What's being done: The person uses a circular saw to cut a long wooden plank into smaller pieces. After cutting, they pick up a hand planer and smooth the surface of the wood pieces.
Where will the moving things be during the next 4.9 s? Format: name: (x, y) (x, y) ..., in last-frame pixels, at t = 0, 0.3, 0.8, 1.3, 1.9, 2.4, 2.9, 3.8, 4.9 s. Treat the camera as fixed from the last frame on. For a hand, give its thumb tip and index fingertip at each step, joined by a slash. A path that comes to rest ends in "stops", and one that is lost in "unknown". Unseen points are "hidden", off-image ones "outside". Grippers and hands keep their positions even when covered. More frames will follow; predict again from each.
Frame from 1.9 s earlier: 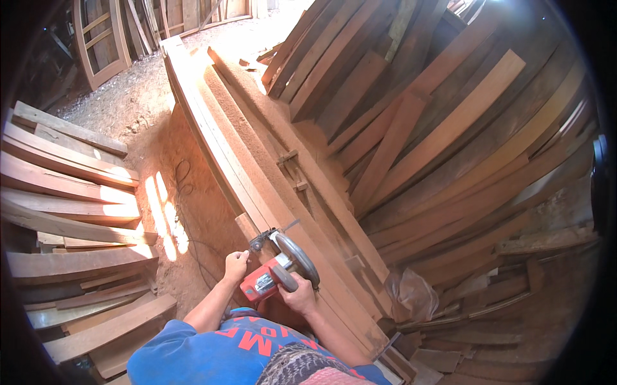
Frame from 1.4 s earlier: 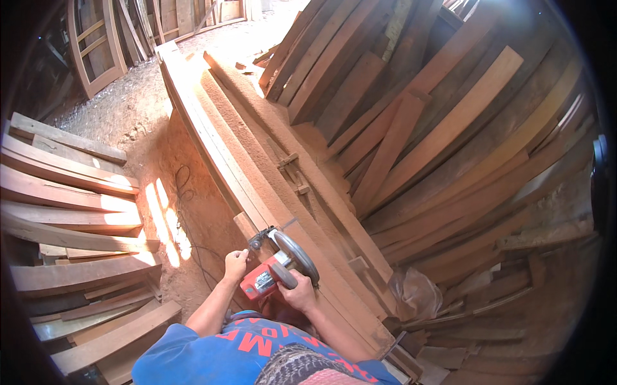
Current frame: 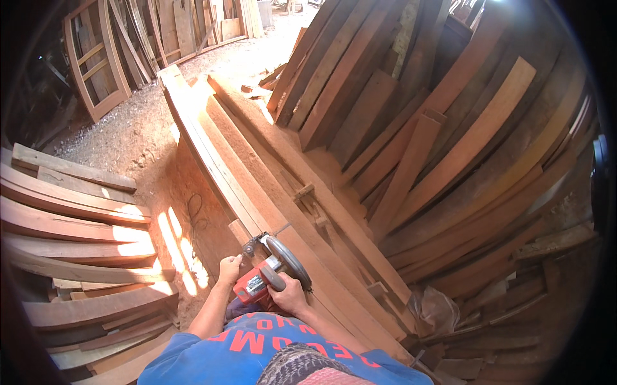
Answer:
red circular saw: (269, 273) (265, 267) (261, 261) (253, 249) (243, 238) (237, 226) (230, 218) (217, 199) (202, 187)
left hand: (240, 255)/(242, 263) (237, 250)/(240, 258) (234, 245)/(236, 254) (228, 235)/(231, 244) (222, 227)/(224, 232) (217, 218)/(218, 222) (212, 210)/(214, 215) (200, 195)/(203, 199) (188, 184)/(191, 188)
right hand: (269, 285)/(272, 279) (266, 278)/(268, 272) (261, 271)/(263, 266) (252, 259)/(255, 255) (240, 244)/(243, 241) (233, 232)/(236, 228) (226, 222)/(229, 219) (210, 202)/(213, 200) (194, 192)/(197, 188)

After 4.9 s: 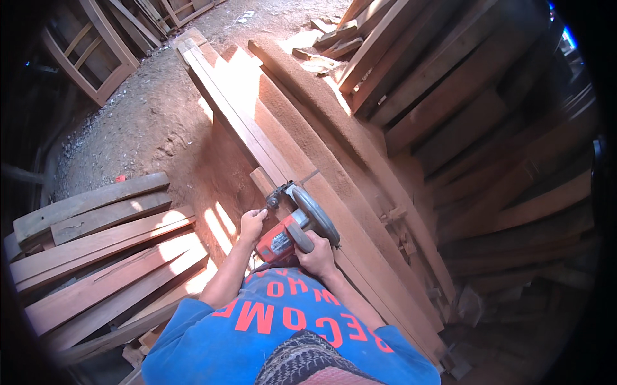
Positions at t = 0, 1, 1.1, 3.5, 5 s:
red circular saw: (293, 223) (279, 194) (278, 192) (237, 142) (208, 108)
left hand: (265, 210)/(268, 213) (254, 184)/(257, 188) (254, 183)/(256, 188) (219, 141)/(222, 144) (195, 109)/(198, 112)
right hand: (297, 245)/(299, 239) (279, 207)/(283, 202) (279, 206)/(283, 201) (229, 149)/(234, 146) (200, 114)/(205, 109)

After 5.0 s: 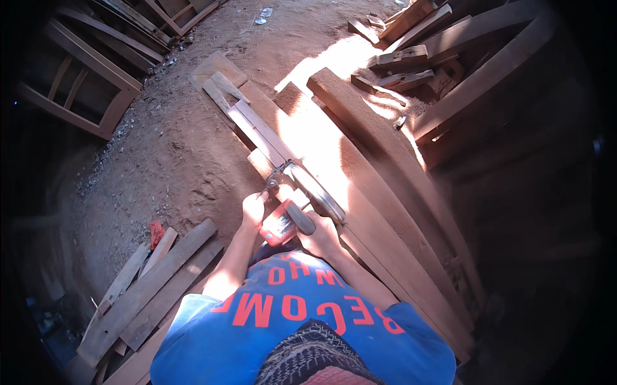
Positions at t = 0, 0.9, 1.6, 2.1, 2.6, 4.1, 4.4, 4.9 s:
red circular saw: (294, 202) (282, 185) (257, 160) (247, 147) (235, 138) (167, 153) (197, 134) (211, 147)
left hand: (266, 191)/(271, 195) (249, 180)/(254, 186) (231, 161)/(235, 167) (224, 150)/(225, 158) (212, 138)/(217, 140) (216, 222)/(208, 223) (206, 222)/(197, 222) (207, 223)/(198, 223)
right hand: (298, 227)/(301, 218) (282, 214)/(282, 205) (254, 184)/(256, 180) (243, 169)/(245, 165) (230, 157)/(232, 148) (183, 163)/(186, 154) (193, 135)/(198, 131) (228, 167)/(225, 166)

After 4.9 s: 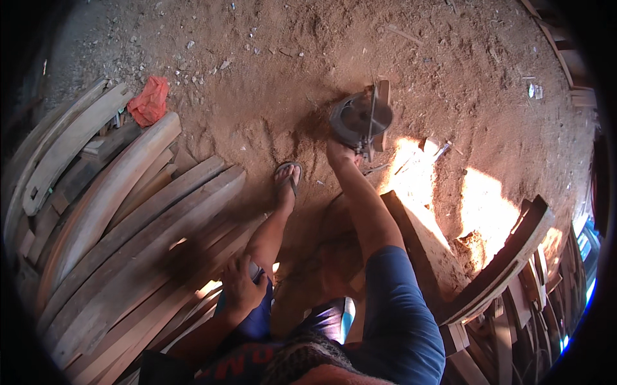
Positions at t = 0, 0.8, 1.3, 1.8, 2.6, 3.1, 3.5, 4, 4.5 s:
red circular saw: (362, 117) (290, 126) (284, 126) stops
long wide wooden plank: (457, 337) (457, 337) (457, 337) (457, 337) (457, 337) (457, 337) (351, 355) (340, 354) (335, 355)
left hand: (264, 276)/(247, 256) (271, 286)/(252, 268) (281, 281)/(265, 267) (312, 302)/(304, 283) (307, 311)/(308, 288) (372, 371)/(382, 365) (363, 372)/(374, 368) (370, 352)/(377, 349) (372, 354)/(380, 351)
right hand: (338, 152)/(335, 139) (257, 172)/(258, 164) (300, 254)/(303, 245) (365, 327)/(371, 319) (365, 375)/(380, 376) (360, 379)/(365, 379) (365, 369)/(369, 364) (341, 381)/(345, 382) (325, 384)/(328, 384)

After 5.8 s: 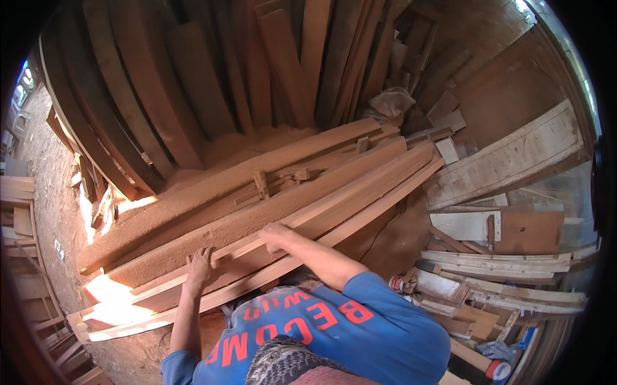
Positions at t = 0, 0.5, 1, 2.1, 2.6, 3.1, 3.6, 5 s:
long wide wooden plank: (270, 241) (265, 242) (246, 256) (291, 226) (293, 217) (360, 168) (428, 138) (502, 62)
left hand: (225, 267)/(212, 250) (218, 281)/(204, 281) (237, 275)/(226, 258) (233, 238)/(215, 247) (242, 237)/(216, 242) (351, 180)/(313, 176) (454, 150)/(436, 134) (514, 73)/(503, 63)
right hand: (275, 245)/(270, 240) (265, 254)/(260, 247) (274, 258)/(266, 243) (307, 223)/(309, 230) (324, 208)/(311, 214) (423, 166)/(406, 160) (479, 158)/(467, 141) (544, 65)/(540, 57)

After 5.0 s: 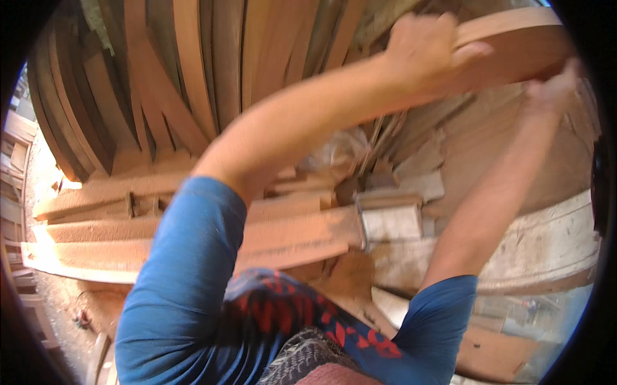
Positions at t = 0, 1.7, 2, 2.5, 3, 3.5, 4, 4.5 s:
long wide wooden plank: (472, 58) (283, 31) stops
long narrow wooden strip: (260, 258) (188, 274) (171, 281) (139, 274) (150, 271) (158, 274) (176, 275) (178, 266)
left hand: (483, 63)/(450, 39) (177, 277)/(166, 277) (165, 292)/(160, 294) (107, 267)/(109, 281) (127, 266)/(118, 278) (147, 301)/(154, 303) (214, 322)/(218, 325) (231, 325)/(227, 325)

